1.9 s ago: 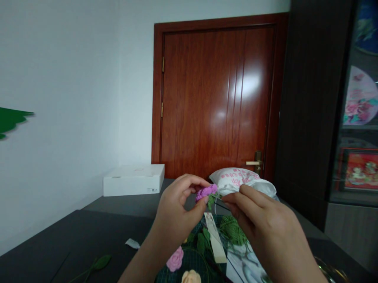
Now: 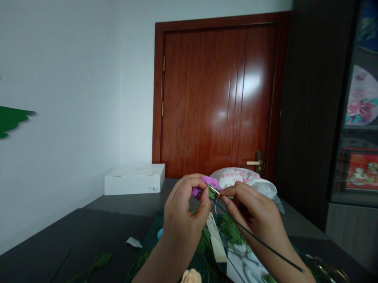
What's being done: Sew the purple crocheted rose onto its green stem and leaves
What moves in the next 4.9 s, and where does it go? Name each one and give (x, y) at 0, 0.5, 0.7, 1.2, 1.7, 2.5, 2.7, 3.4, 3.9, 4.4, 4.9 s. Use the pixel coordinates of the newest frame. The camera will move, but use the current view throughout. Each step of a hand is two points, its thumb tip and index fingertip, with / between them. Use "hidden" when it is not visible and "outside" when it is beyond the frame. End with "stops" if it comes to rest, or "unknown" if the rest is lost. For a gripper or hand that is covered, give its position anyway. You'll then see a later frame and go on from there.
purple crocheted rose with green calyx and stem: (207, 187) (213, 193) (213, 195) (214, 197) (215, 196) (211, 190) (211, 190) (211, 189) (210, 186) (213, 189) (219, 199)
metal sewing needle with green yarn: (216, 191) (221, 190) (221, 191) (223, 193) (224, 194) (223, 195) (222, 195) (220, 194) (219, 193) (221, 193) (227, 195)
left hand: (203, 191)/(208, 189) (206, 192)/(213, 193) (206, 192)/(210, 193) (207, 194)/(210, 195) (208, 198)/(215, 199) (204, 194)/(209, 194) (204, 195)/(209, 195) (205, 194)/(210, 194) (205, 193)/(211, 191) (205, 195)/(212, 195) (211, 198)/(216, 199)
right hand: (226, 199)/(220, 201) (233, 194)/(226, 195) (236, 191)/(228, 195) (230, 191)/(227, 199) (232, 193)/(230, 200) (238, 207)/(233, 207) (236, 208)/(232, 209) (231, 207)/(227, 209) (230, 208)/(226, 210) (232, 204)/(226, 204) (238, 194)/(234, 199)

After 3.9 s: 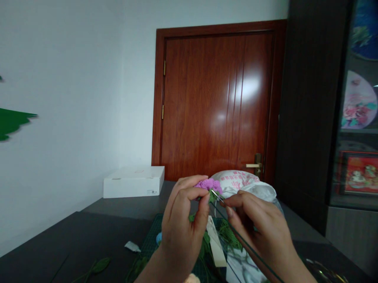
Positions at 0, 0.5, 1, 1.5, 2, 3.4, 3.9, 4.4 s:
purple crocheted rose with green calyx and stem: (209, 189) (212, 192) (218, 202) (223, 211) (215, 201) (206, 189) (206, 189) (216, 199)
metal sewing needle with green yarn: (218, 196) (220, 196) (225, 198) (231, 203) (224, 199) (214, 196) (214, 197) (225, 197)
left hand: (204, 196)/(210, 194) (205, 198)/(211, 198) (210, 201)/(215, 202) (214, 202)/(218, 207) (206, 198)/(210, 198) (201, 199)/(205, 196) (201, 199)/(205, 195) (207, 202)/(213, 201)
right hand: (228, 211)/(225, 212) (230, 207)/(225, 207) (237, 196)/(232, 202) (241, 196)/(235, 204) (241, 203)/(234, 204) (227, 217)/(219, 214) (226, 216)/(221, 217) (238, 200)/(231, 202)

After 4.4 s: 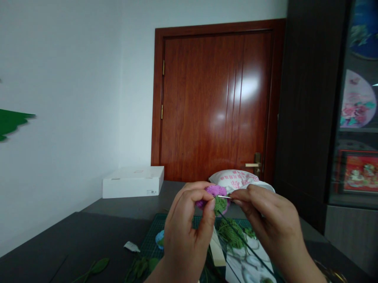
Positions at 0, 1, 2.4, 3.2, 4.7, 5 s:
purple crocheted rose with green calyx and stem: (216, 199) (225, 215) (216, 201) (225, 215) (222, 212) (223, 213)
metal sewing needle with green yarn: (225, 197) (234, 204) (227, 199) (233, 203) (228, 201) (229, 202)
left hand: (207, 202)/(213, 201) (216, 205)/(220, 209) (208, 203)/(212, 202) (219, 206)/(222, 211) (215, 201)/(218, 205) (215, 201)/(218, 206)
right hand: (238, 200)/(231, 202) (247, 194)/(241, 204) (238, 200)/(232, 204) (247, 197)/(239, 208) (240, 199)/(234, 208) (239, 199)/(234, 207)

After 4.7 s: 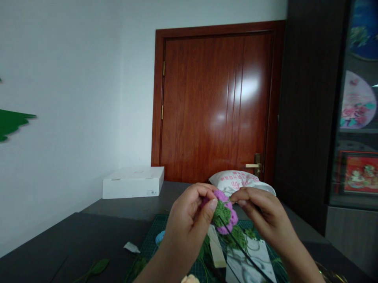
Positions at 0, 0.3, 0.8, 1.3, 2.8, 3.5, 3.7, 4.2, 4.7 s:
purple crocheted rose with green calyx and stem: (221, 211) (222, 212) (222, 213) (219, 207) (225, 232) (225, 234) (224, 234) (218, 224) (213, 215)
metal sewing needle with green yarn: (227, 201) (228, 202) (228, 203) (214, 194) (248, 186) (252, 176) (258, 173) (259, 172) (273, 167)
left hand: (215, 201)/(217, 205) (214, 201)/(217, 205) (216, 202)/(217, 205) (215, 196)/(215, 197) (236, 237)/(230, 215) (238, 236)/(229, 217) (234, 237)/(230, 220) (228, 218)/(222, 208) (218, 210)/(215, 210)
right hand: (240, 199)/(233, 208) (238, 199)/(233, 207) (235, 199)/(233, 208) (226, 198)/(228, 196) (248, 181)/(242, 196) (254, 178)/(250, 197) (257, 176)/(257, 191) (255, 177)/(251, 182) (265, 177)/(260, 181)

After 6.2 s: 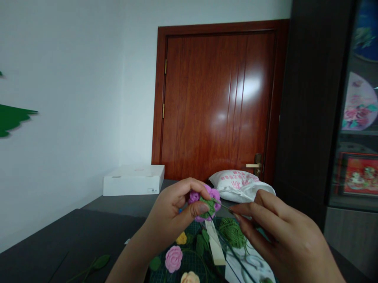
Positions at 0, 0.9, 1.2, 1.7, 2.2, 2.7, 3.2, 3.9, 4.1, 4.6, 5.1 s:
purple crocheted rose with green calyx and stem: (205, 202) (206, 196) (207, 199) (208, 213) (209, 218) (213, 228) (214, 239) (212, 212) (212, 209) (214, 213) (214, 202)
metal sewing needle with green yarn: (226, 208) (223, 204) (223, 206) (220, 208) (224, 210) (225, 216) (227, 221) (219, 197) (216, 193) (215, 203) (264, 180)
left hand: (210, 205)/(211, 201) (209, 204)/(208, 190) (211, 208)/(213, 195) (211, 212)/(213, 203) (210, 219)/(216, 207) (214, 224)/(220, 216) (219, 230)/(221, 223) (218, 205)/(214, 197) (221, 202)/(216, 195) (224, 211)/(221, 202) (219, 200)/(218, 196)
right hand: (238, 216)/(233, 216) (236, 213)/(230, 220) (234, 214)/(229, 222) (239, 204)/(230, 208) (239, 201)/(229, 207) (234, 203)/(229, 213) (230, 205)/(227, 221) (229, 205)/(216, 196) (226, 207)/(214, 198) (223, 211)/(224, 226) (262, 182)/(253, 197)

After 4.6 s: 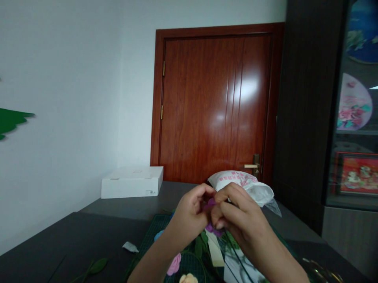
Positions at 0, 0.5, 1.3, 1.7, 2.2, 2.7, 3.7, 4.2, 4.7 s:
purple crocheted rose with green calyx and stem: (213, 214) (213, 203) (212, 201) (213, 204) (214, 198) (216, 196) (208, 194) (205, 191) (204, 189)
metal sewing needle with green yarn: (213, 204) (260, 181) (227, 188) (227, 190) (228, 191) (230, 191) (217, 197) (214, 197) (214, 196)
left hand: (222, 212)/(219, 203) (217, 201)/(216, 197) (209, 196)/(216, 195) (209, 199)/(215, 200) (213, 206)/(213, 200) (209, 198)/(216, 201) (206, 190)/(205, 193) (201, 187)/(202, 189) (201, 186)/(201, 188)
right hand: (221, 212)/(222, 227) (258, 182)/(250, 198) (219, 200)/(224, 203) (220, 197)/(221, 204) (221, 197)/(220, 206) (222, 198)/(221, 205) (225, 200)/(225, 206) (224, 203)/(219, 210) (224, 203)/(220, 209)

